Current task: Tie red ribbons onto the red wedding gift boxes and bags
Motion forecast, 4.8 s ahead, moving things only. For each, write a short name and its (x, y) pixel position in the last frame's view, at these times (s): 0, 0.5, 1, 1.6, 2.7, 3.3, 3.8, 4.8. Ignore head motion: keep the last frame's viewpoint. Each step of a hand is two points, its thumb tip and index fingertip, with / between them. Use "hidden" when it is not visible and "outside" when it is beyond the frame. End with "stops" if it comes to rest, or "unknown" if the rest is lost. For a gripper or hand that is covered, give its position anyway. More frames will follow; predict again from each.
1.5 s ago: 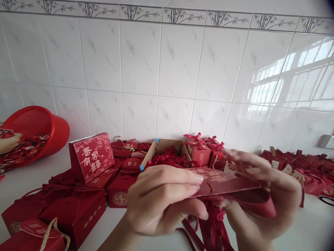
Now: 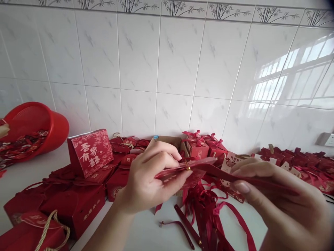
red floral gift bag with strap handle: (185, 167) (205, 187) (207, 189) (203, 189) (196, 197) (196, 197) (196, 198) (221, 179)
left hand: (186, 169)/(178, 174) (213, 197)/(196, 195) (215, 203)/(193, 197) (212, 198)/(194, 195) (203, 186)/(206, 173) (188, 186)/(198, 191) (191, 187)/(193, 192) (181, 157)/(171, 128)
right hand: (231, 176)/(234, 178) (242, 182)/(241, 168) (235, 170)/(248, 149) (215, 188)/(208, 178) (224, 201)/(211, 199) (229, 210)/(215, 203) (232, 207)/(216, 194) (232, 153)/(233, 142)

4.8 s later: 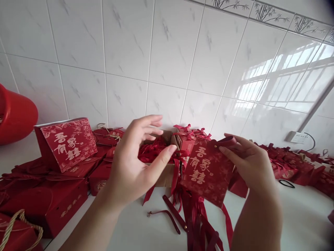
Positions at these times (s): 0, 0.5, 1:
red floral gift bag with strap handle: (208, 172) (209, 186) (209, 186)
red floral gift bag with gold characters: (68, 144) (68, 144) (89, 132)
left hand: (172, 150)/(163, 119) (72, 124)/(24, 114) (88, 120)/(83, 119)

